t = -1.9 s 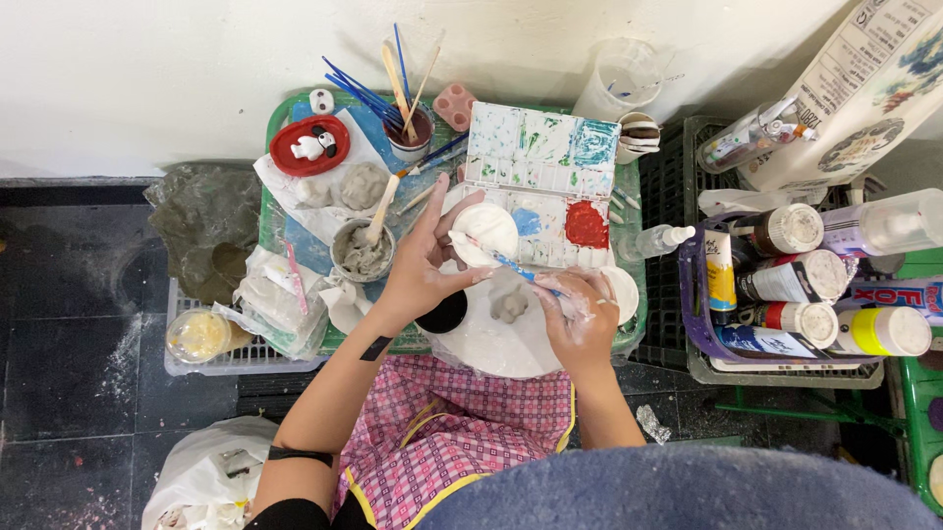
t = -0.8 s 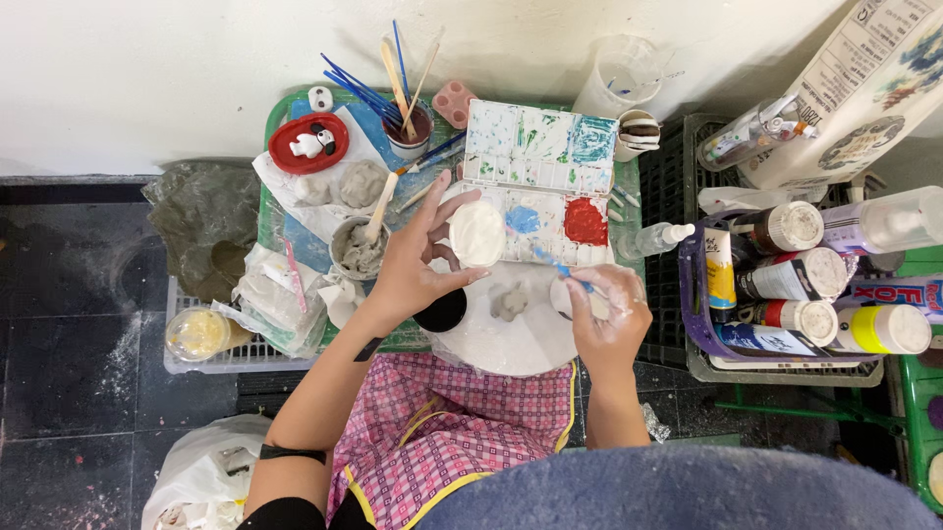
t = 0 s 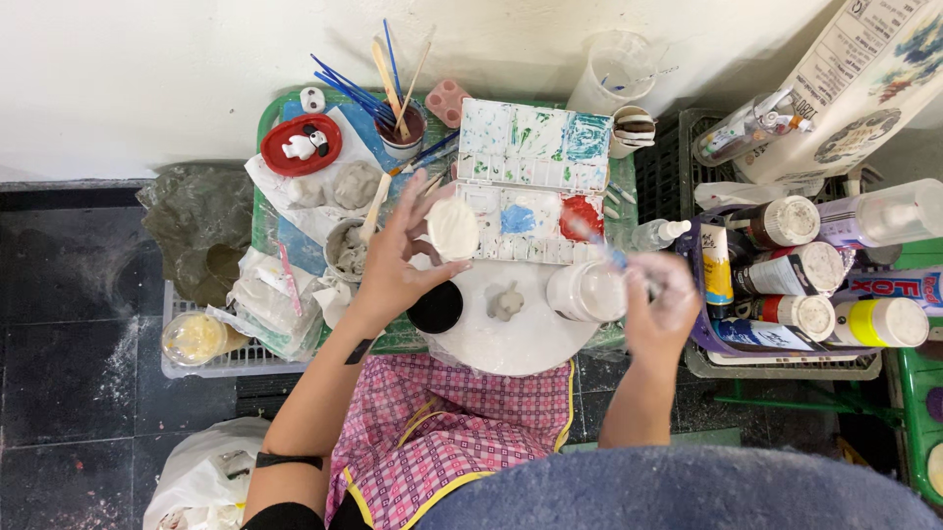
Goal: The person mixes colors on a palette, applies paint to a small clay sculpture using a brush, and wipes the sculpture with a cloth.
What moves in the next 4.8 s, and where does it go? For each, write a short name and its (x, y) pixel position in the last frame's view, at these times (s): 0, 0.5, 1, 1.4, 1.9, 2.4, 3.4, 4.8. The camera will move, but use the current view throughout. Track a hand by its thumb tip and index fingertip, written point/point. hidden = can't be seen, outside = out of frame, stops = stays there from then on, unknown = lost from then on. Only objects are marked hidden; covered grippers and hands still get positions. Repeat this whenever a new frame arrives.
small white paint jar: (449, 231) (438, 232) (439, 233) (448, 232) (468, 237) (463, 225) (466, 215) (438, 226)
paint-stained blue paintbrush: (609, 252) (583, 222) (587, 224) (645, 224) (551, 272) (534, 277) (514, 287) (588, 230)
left hand: (464, 266)/(418, 169) (451, 267)/(404, 174) (455, 267)/(410, 175) (460, 270)/(419, 173) (474, 279)/(434, 175) (476, 264)/(423, 171) (463, 234)/(442, 186) (458, 258)/(399, 170)
right hand: (624, 268)/(626, 256) (607, 236)/(605, 223) (611, 239)/(611, 226) (663, 243)/(667, 233) (567, 292)/(570, 283) (555, 303)/(557, 293) (534, 320)/(539, 311) (612, 247)/(612, 237)

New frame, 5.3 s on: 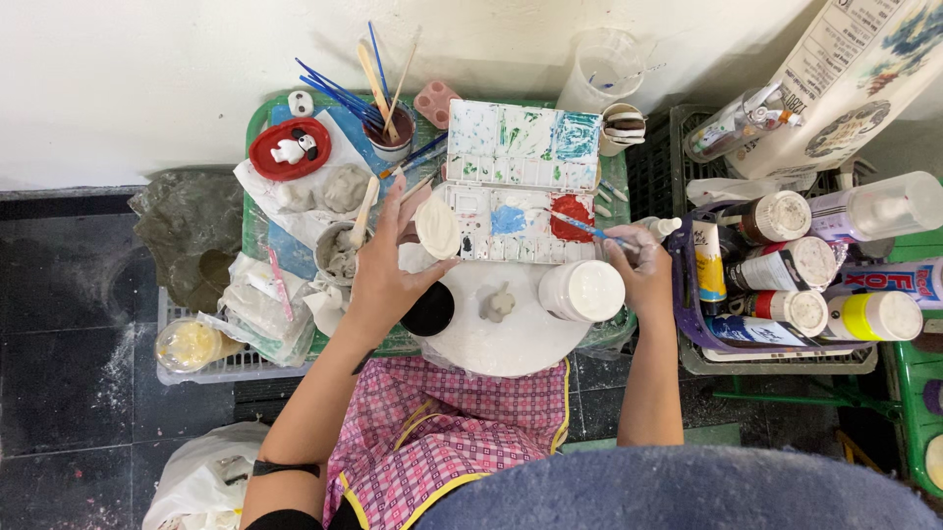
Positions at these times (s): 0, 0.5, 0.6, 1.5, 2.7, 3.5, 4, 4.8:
small white paint jar: (435, 230) (437, 232) (439, 229) (433, 215) (414, 230) (418, 232) (418, 232) (426, 235)
paint-stained blue paintbrush: (584, 227) (605, 227) (617, 223) (639, 238) (577, 213) (583, 206) stops
left hand: (453, 261)/(396, 175) (453, 262)/(401, 177) (447, 256)/(408, 178) (421, 217)/(454, 208) (432, 262)/(374, 184) (434, 262)/(377, 185) (434, 263)/(378, 186) (443, 268)/(388, 188)
right hand: (609, 242)/(610, 233) (624, 239)/(626, 230) (639, 236)/(643, 230) (666, 255)/(675, 251) (601, 224)/(594, 213) (612, 215)/(605, 204) (623, 213)/(615, 206) (625, 217)/(615, 209)

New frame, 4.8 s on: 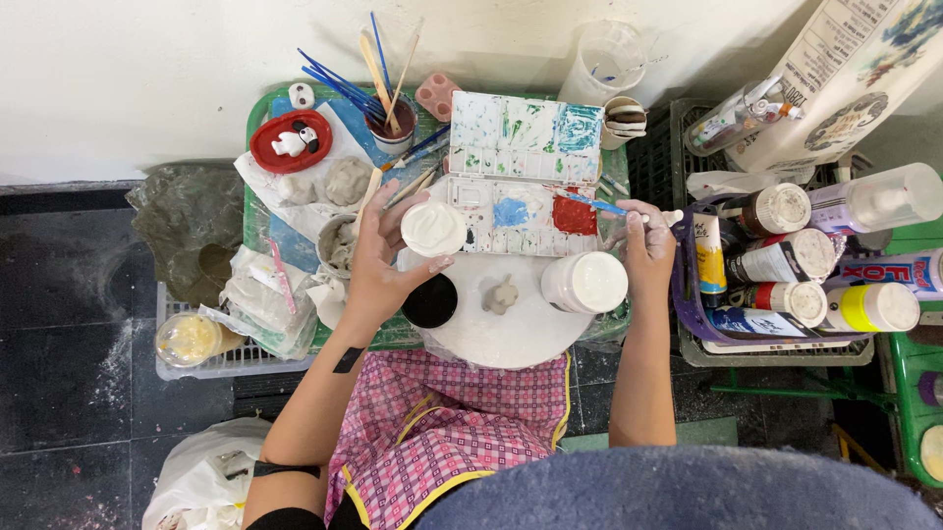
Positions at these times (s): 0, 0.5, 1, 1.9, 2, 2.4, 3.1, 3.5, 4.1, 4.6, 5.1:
small white paint jar: (432, 231) (433, 232) (435, 233) (445, 236) (449, 237) (474, 255) (482, 257) (475, 254) (463, 247) (454, 248) (450, 247)
paint-stained blue paintbrush: (595, 203) (585, 210) (584, 193) (619, 207) (624, 216) (680, 264) (643, 301) (662, 292) (672, 268) (590, 195) (588, 203)
right hand: (631, 214)/(621, 205) (626, 224)/(617, 213) (622, 192)/(615, 188) (672, 210)/(664, 208) (684, 218)/(675, 218) (761, 265)/(738, 270) (686, 323)/(684, 309) (735, 306)/(717, 296) (757, 265)/(735, 267) (633, 195)/(629, 192) (623, 207)/(619, 201)

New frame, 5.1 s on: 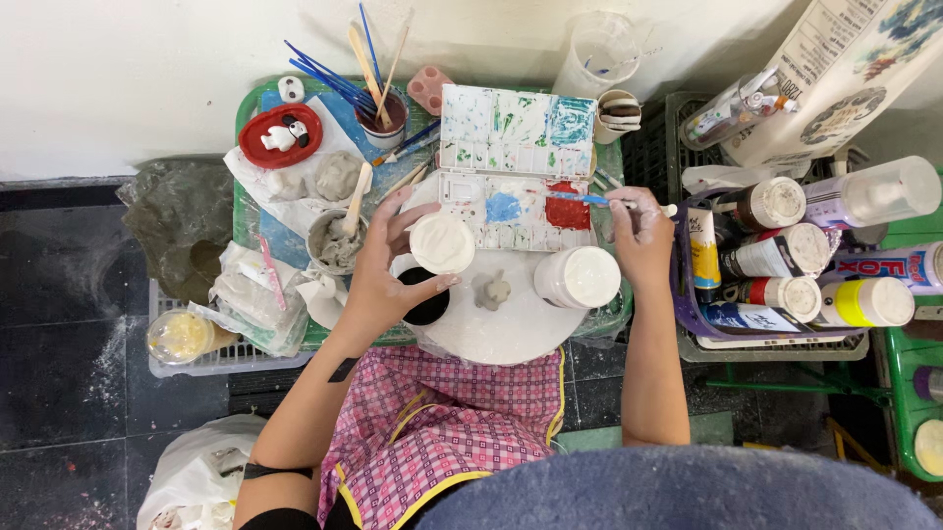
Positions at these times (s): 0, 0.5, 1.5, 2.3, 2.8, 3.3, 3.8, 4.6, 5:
small white paint jar: (441, 244) (438, 244) (429, 240) (406, 248) (402, 246) (410, 248) (414, 248) (401, 249) (402, 247)
paint-stained blue paintbrush: (581, 199) (594, 199) (594, 204) (680, 299) (638, 311) (654, 292) (667, 288) (564, 220) (566, 223)
left hand: (455, 281)/(406, 190) (453, 279)/(404, 190) (448, 273)/(401, 189) (431, 275)/(360, 206) (427, 272)/(347, 208) (432, 273)/(361, 207) (437, 274)/(368, 208) (426, 274)/(353, 206) (425, 274)/(354, 207)
right hand: (616, 202)/(612, 196) (627, 208)/(624, 202) (623, 215)/(619, 209) (741, 328)/(732, 317) (676, 327)/(669, 319) (722, 293)/(705, 295) (740, 287)/(718, 289) (607, 208)/(596, 209) (611, 213)/(603, 213)

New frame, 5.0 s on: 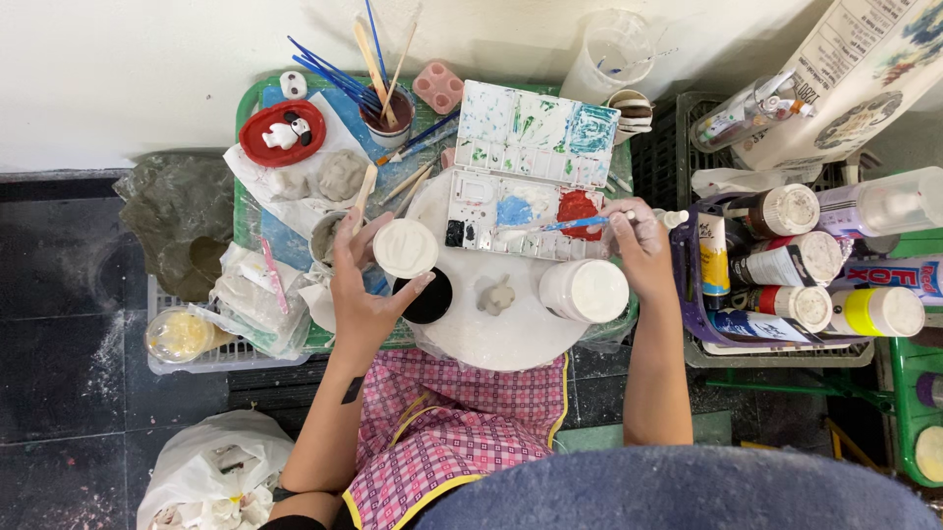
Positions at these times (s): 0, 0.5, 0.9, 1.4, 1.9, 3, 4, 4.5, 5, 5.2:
paint-stained blue paintbrush: (570, 224) (602, 229) (607, 231) (603, 230) (594, 211) (592, 214) (673, 253) (681, 287) (660, 260) (678, 298)
right hand: (616, 215)/(607, 214) (651, 218)/(640, 220) (663, 215)/(647, 222) (652, 212)/(642, 216) (625, 177)/(620, 186) (626, 164)/(617, 180) (760, 257)/(734, 252) (753, 303)/(733, 287) (727, 272)/(708, 269) (750, 314)/(729, 303)

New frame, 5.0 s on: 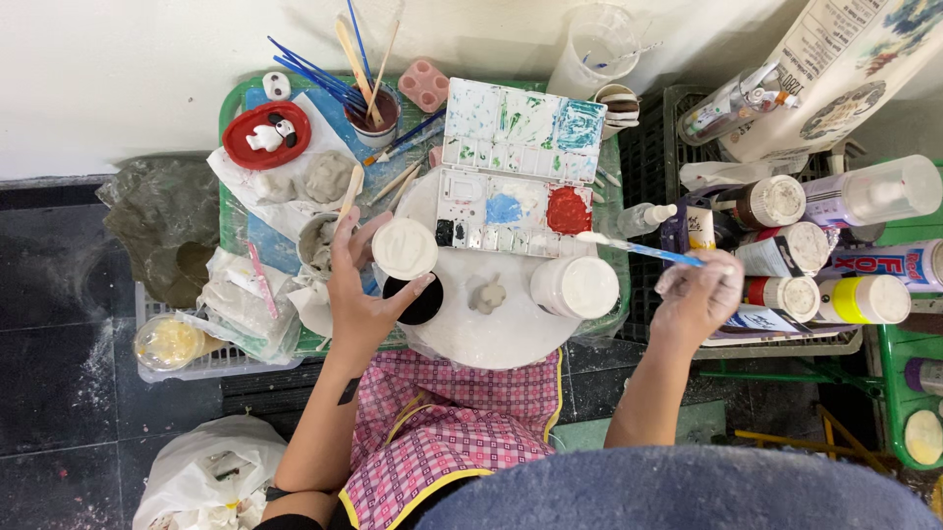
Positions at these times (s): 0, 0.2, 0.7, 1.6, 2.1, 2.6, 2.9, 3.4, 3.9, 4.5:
paint-stained blue paintbrush: (651, 252) (669, 289) (642, 299) (652, 271) (599, 238) (599, 239) (600, 240) (603, 240) (597, 235) (583, 224)
right hand: (717, 262)/(699, 260) (740, 303)/(719, 292) (698, 310)/(688, 303) (726, 269)/(704, 270) (653, 236)/(637, 238) (647, 239)/(633, 239) (649, 241)/(636, 241) (654, 240)/(638, 241) (643, 233)/(633, 234) (631, 212)/(615, 217)

